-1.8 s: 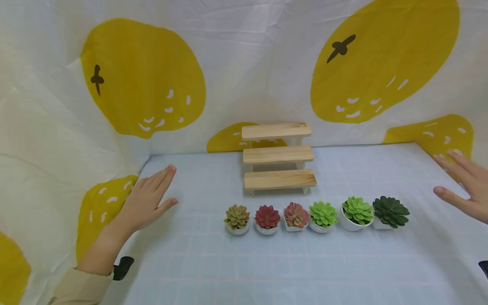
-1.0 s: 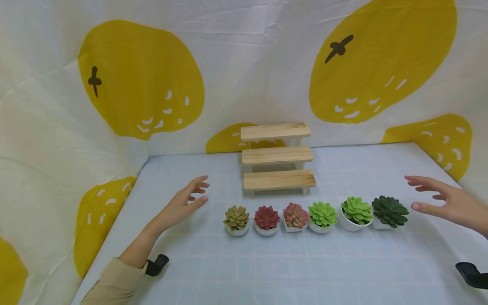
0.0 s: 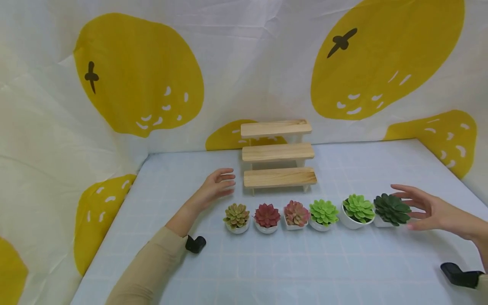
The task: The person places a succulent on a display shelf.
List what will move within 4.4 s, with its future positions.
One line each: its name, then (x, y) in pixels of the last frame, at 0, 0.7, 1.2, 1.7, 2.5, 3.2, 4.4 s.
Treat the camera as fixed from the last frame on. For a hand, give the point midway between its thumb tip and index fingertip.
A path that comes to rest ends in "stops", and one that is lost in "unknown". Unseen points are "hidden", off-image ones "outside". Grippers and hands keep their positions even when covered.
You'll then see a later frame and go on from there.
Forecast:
dark green succulent in square white pot: (390, 210) (391, 211) (391, 211) (390, 207) (395, 170) (380, 130) (310, 104)
left hand: (231, 177) (245, 178) stops
right hand: (400, 204) (395, 213) (394, 214) (395, 210) (402, 175) (383, 136) (314, 107)

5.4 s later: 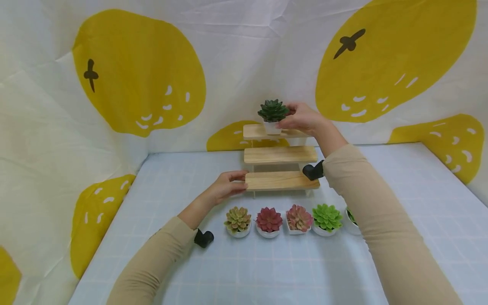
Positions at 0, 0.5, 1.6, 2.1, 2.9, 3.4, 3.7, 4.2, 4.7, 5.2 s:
dark green succulent in square white pot: (273, 116) (266, 116) (260, 117) stops
right hand: (277, 118) (271, 117) (265, 117) (274, 112) (317, 113) (350, 132) (362, 152) (370, 185) (371, 203) (368, 215)

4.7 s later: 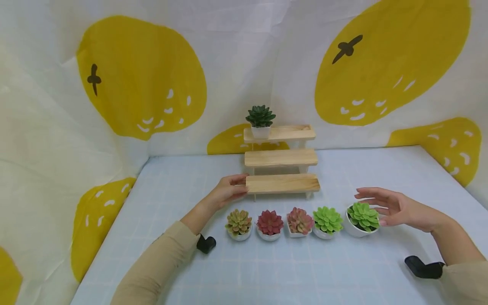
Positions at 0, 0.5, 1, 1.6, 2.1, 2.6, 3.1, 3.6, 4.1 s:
light green succulent in tall round white pot: (362, 219) (362, 219) (361, 219) (362, 214) (362, 198) (357, 177) (347, 154) (335, 138) (324, 128)
right hand: (371, 205) (368, 217) (365, 220) (366, 217) (365, 201) (361, 180) (351, 156) (336, 140) (324, 126)

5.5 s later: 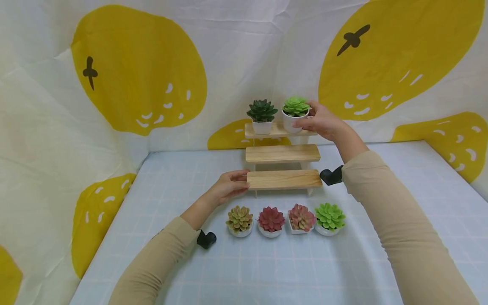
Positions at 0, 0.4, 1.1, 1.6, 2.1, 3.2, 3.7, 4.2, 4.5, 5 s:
light green succulent in shallow round white pot: (329, 219) (329, 219) (329, 219) (329, 219) (329, 219) (329, 219) (331, 210) (329, 182) (314, 168) (293, 157)
right hand: (296, 113) (296, 114) (314, 116) (334, 141) (341, 187) (328, 224) (331, 212) (327, 183) (313, 170) (292, 158)

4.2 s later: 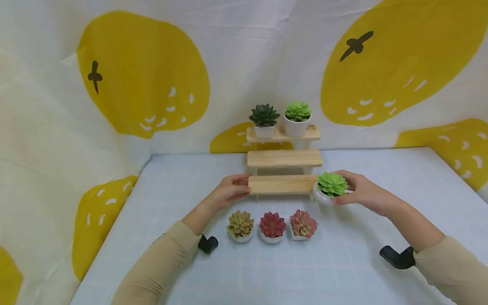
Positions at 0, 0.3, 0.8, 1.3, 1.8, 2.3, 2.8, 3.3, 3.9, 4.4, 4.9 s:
light green succulent in shallow round white pot: (331, 188) (316, 174) (295, 162) (286, 154) (278, 151) (273, 150) stops
right hand: (330, 189) (315, 175) (294, 163) (286, 156) (278, 154) (273, 150) (273, 151) (274, 152) (282, 150) (293, 156) (305, 169)

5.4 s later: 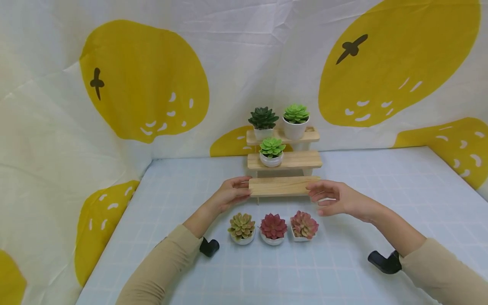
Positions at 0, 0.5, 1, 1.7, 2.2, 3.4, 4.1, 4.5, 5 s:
pink succulent in square white pot: (303, 226) (303, 226) (303, 226) (304, 226) (304, 226) (304, 219) (307, 208) (310, 200) (312, 190)
right hand: (314, 200) (315, 216) (309, 224) (306, 229) (305, 230) (307, 223) (309, 212) (312, 204) (314, 193)

